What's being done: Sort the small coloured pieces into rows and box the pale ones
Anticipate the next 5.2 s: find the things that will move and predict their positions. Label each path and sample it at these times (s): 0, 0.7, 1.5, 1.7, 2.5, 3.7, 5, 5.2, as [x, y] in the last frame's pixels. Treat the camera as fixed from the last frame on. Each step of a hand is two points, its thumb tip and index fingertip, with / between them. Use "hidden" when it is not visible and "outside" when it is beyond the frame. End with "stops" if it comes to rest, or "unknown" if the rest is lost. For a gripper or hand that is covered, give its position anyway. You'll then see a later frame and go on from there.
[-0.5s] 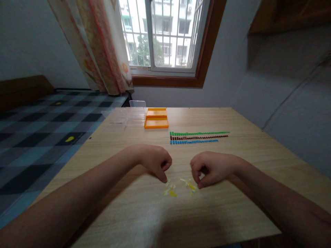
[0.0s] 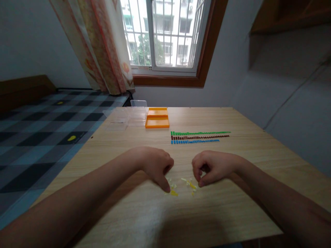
left hand: [167, 193]/[162, 176] [169, 196]/[165, 176] [163, 201]/[166, 177] [156, 195]/[163, 177] [168, 166]/[165, 163] [172, 162]/[170, 159] [171, 148]/[167, 148] [170, 145]/[169, 147]
right hand: [201, 187]/[199, 184] [200, 186]/[197, 181] [198, 182]/[195, 181] [199, 182]/[196, 180] [198, 175]/[198, 174] [200, 187]/[197, 182] [188, 166]/[183, 168] [188, 162]/[184, 164]

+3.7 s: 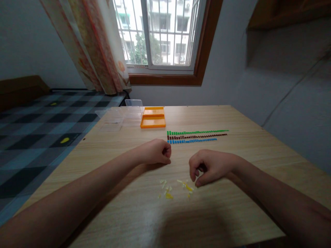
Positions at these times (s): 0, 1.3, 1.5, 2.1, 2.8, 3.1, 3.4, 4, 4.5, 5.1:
small pale yellow piece: hidden [179, 168] [180, 164] [179, 162] [180, 163] [180, 162] hidden hidden hidden [178, 161]
left hand: [169, 163]/[166, 160] [167, 148]/[163, 149] [166, 146]/[165, 148] [161, 149]/[169, 150] [160, 147]/[168, 148] [160, 147]/[168, 148] [160, 147]/[169, 148] [158, 144]/[168, 144] [155, 138]/[165, 135] [154, 139]/[158, 141]
right hand: [197, 189]/[194, 183] [185, 167]/[179, 170] [184, 163]/[180, 165] [185, 162]/[180, 164] [185, 162]/[180, 164] [185, 162]/[180, 164] [188, 170]/[180, 174] [187, 175]/[181, 179] [182, 162]/[182, 164] [183, 161]/[180, 163]

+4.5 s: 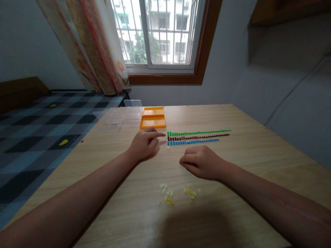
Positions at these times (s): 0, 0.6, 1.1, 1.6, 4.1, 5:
small pale yellow piece: hidden [179, 163] [180, 159] [175, 155] [170, 148] [170, 148]
left hand: [155, 139]/[165, 136] [154, 140]/[158, 142] [161, 146]/[166, 149] [161, 147]/[168, 149] unknown
right hand: [183, 164]/[183, 166] [184, 162]/[181, 165] [190, 160]/[184, 162] [181, 157]/[176, 158] [177, 149]/[173, 150] [177, 149]/[174, 151]

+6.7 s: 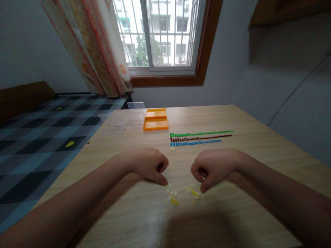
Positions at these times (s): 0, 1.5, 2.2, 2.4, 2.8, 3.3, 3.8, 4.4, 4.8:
left hand: [164, 184]/[157, 175] [155, 176]/[157, 180] [159, 171]/[161, 175] [163, 165]/[163, 169] [160, 164]/[162, 168] [166, 172]/[167, 168] [170, 193]/[167, 172] [153, 177]/[154, 169] [156, 162]/[157, 166]

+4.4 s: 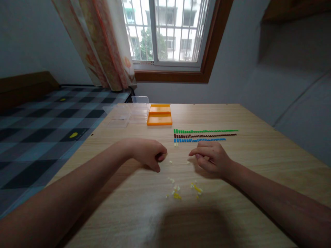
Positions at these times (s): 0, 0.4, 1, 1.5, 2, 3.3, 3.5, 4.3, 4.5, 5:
small pale yellow piece: [189, 163] [189, 163] [189, 163] [189, 163] [189, 163] [189, 163] [189, 163] [189, 163] [188, 160] [185, 149]
small pale yellow piece: hidden hidden [177, 155] [175, 154] [180, 145] stops
left hand: [155, 171]/[156, 163] [159, 157]/[159, 160] [171, 155]/[175, 159] [169, 133]/[171, 139] [171, 138]/[172, 143] [172, 140]/[171, 146] [171, 141]/[171, 146] [170, 164]/[172, 162] stops
right hand: [197, 156]/[191, 159] [196, 154]/[190, 158] [195, 149]/[189, 153] [185, 158]/[176, 156] [186, 150]/[179, 149] [186, 148]/[179, 148] [188, 147]/[181, 148] [192, 156]/[186, 158] [191, 159]/[191, 162] [188, 150]/[187, 152]

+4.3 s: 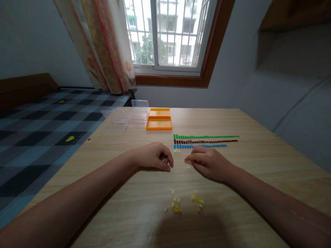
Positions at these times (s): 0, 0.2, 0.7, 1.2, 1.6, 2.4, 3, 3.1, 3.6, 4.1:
small pale yellow piece: [188, 167] [188, 167] [185, 156] [182, 152] stops
small pale yellow piece: [170, 169] [170, 169] [170, 169] [170, 169] [170, 169] [170, 169] [172, 169] [176, 167] [177, 168] [180, 167]
left hand: [170, 171]/[172, 169] [170, 171]/[171, 169] [172, 169]/[171, 167] [173, 169]/[171, 166] [172, 169]/[171, 166] [168, 167]/[168, 164] [168, 167]/[168, 165] [169, 168]/[168, 165] [171, 172]/[165, 166] [174, 172]/[165, 167]
right hand: [192, 163]/[187, 165] [192, 166]/[191, 169] [188, 156]/[187, 158] [187, 155]/[184, 158] [186, 154]/[182, 155] [180, 177]/[172, 175] [180, 172]/[174, 173] [182, 168]/[178, 171] [184, 171]/[179, 173] [186, 168]/[183, 172]

